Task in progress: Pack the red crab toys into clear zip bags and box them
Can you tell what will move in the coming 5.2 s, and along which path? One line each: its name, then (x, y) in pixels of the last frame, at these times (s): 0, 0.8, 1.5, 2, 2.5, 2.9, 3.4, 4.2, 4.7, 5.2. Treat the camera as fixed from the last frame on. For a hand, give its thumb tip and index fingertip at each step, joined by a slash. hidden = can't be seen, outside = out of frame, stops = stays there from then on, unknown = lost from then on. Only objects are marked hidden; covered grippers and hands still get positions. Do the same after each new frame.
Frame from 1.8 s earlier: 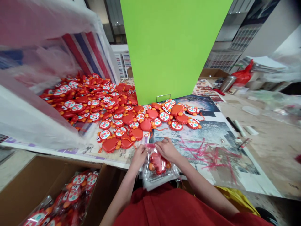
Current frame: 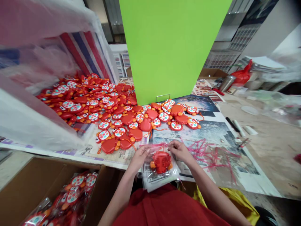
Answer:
red crab toy: (182, 119) (182, 119) (175, 123) (169, 128) (175, 127) (184, 126) (169, 135) (159, 139) (152, 146) (155, 147)
clear zip bag: hidden (157, 164) (157, 164) (155, 161) (157, 160) (157, 161) (156, 161) (158, 161) (158, 162) (158, 158)
red crab toy: (176, 126) (176, 126) (176, 126) (163, 137) stops
red crab toy: (192, 124) (192, 124) (191, 126) (184, 131) (187, 130) stops
right hand: (168, 148)/(168, 147) (183, 126)/(181, 124) (177, 123)/(179, 119) (165, 134)/(165, 126) (176, 131)/(176, 128) (186, 131)/(185, 130) (173, 135)/(173, 124) (159, 137)/(157, 129) (142, 143)/(141, 146) (161, 140)/(161, 136)

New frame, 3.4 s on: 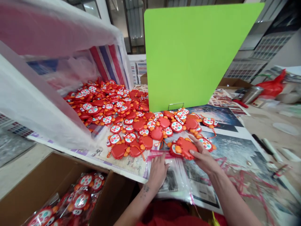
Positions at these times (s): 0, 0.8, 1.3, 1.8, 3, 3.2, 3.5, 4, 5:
red crab toy: (185, 148) (174, 150) (165, 158) (167, 159) (175, 184) (174, 185) (176, 184) (176, 188) (176, 182)
clear zip bag: (167, 174) (170, 175) (170, 176) (170, 172) (172, 178) (172, 179) (173, 179) (173, 181) (173, 178)
left hand: (167, 164)/(166, 154) (167, 165)/(171, 161) (167, 163)/(168, 162) (167, 160)/(166, 160) (165, 162)/(167, 158) (163, 163)/(168, 159) (165, 164)/(169, 161) (165, 165)/(171, 164) (166, 162)/(165, 163)
right hand: (190, 148)/(188, 136) (173, 149)/(171, 139) (154, 152)/(152, 154) (174, 152)/(173, 147) (166, 158)/(161, 149) (165, 158)/(158, 151) (177, 152)/(174, 147) (167, 160)/(161, 156) (183, 158)/(181, 158)

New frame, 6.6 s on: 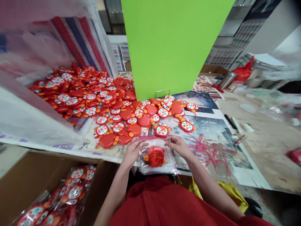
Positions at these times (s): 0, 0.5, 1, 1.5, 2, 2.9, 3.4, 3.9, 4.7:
red crab toy: (155, 156) (153, 156) (123, 172) (58, 205) stops
clear zip bag: (155, 155) (153, 155) (123, 171) (58, 205) stops
red crab toy: (161, 131) (161, 131) (160, 131) (169, 129) (166, 132) (156, 143) (157, 148) (157, 154) (158, 154)
left hand: (146, 143)/(146, 141) (141, 144)/(142, 146) unknown
right hand: (165, 143)/(164, 141) (166, 143)/(162, 144) (158, 136)/(158, 126) (169, 133)/(168, 125) (166, 134)/(165, 127) (153, 133)/(152, 138) (163, 138)/(158, 133) (161, 135)/(156, 132) (150, 140)/(151, 146)

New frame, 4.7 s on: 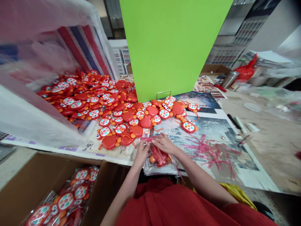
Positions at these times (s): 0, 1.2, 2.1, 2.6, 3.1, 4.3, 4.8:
red crab toy: (159, 155) (160, 155) (160, 157) (160, 154) outside hidden hidden
clear zip bag: (159, 155) (159, 154) (159, 155) (158, 154) (1, 195) hidden hidden
red crab toy: (189, 126) (189, 126) (189, 126) (189, 126) (187, 125) (167, 134) (157, 144)
left hand: (151, 143)/(148, 143) (153, 145)/(154, 143) (150, 145)/(150, 143) (149, 144)/(150, 146) (62, 161)/(50, 147) (156, 145)/(157, 144) (156, 145)/(156, 145)
right hand: (152, 141)/(153, 147) (177, 133)/(176, 132) (167, 143)/(165, 141) (172, 142)/(167, 144) (183, 127)/(188, 120) (169, 138)/(166, 129) (153, 136)/(148, 137)

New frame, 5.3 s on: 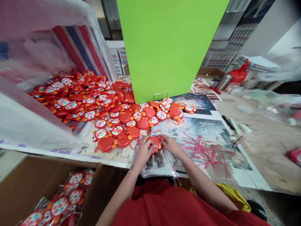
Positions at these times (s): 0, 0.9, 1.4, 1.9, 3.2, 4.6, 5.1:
red crab toy: (155, 144) (156, 157) (156, 160) (159, 157) (156, 155) hidden hidden
red crab toy: (134, 132) (134, 132) (134, 132) (134, 132) (134, 132) (146, 127) (161, 138)
left hand: (154, 145)/(154, 147) (149, 145)/(151, 142) (149, 146)/(153, 142) (148, 146)/(150, 147) (142, 146)/(140, 148) (148, 148)/(147, 145) (151, 146)/(150, 142)
right hand: (163, 140)/(158, 136) (152, 142)/(146, 135) (152, 140)/(147, 134) (194, 137)/(191, 135) (167, 142)/(164, 142) (146, 130)/(145, 127) (167, 139)/(163, 136)

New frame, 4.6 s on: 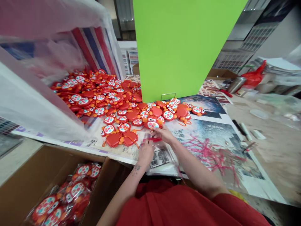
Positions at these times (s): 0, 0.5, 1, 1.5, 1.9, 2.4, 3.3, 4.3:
red crab toy: (153, 126) (168, 137) (160, 135) (158, 141) (158, 142) (160, 159) (161, 156) (161, 155)
left hand: (154, 146)/(153, 143) (157, 145)/(156, 141) (158, 147)/(159, 146) (158, 145)/(157, 145) (159, 145)/(158, 146) (158, 143)/(158, 145) (155, 142)/(158, 139) (154, 144)/(153, 145)
right hand: (153, 129)/(152, 125) (173, 139)/(170, 135) (163, 135)/(160, 126) (159, 135)/(155, 133) (165, 139)/(161, 135) (165, 137)/(161, 132) (157, 139)/(153, 131) (198, 135)/(193, 130)

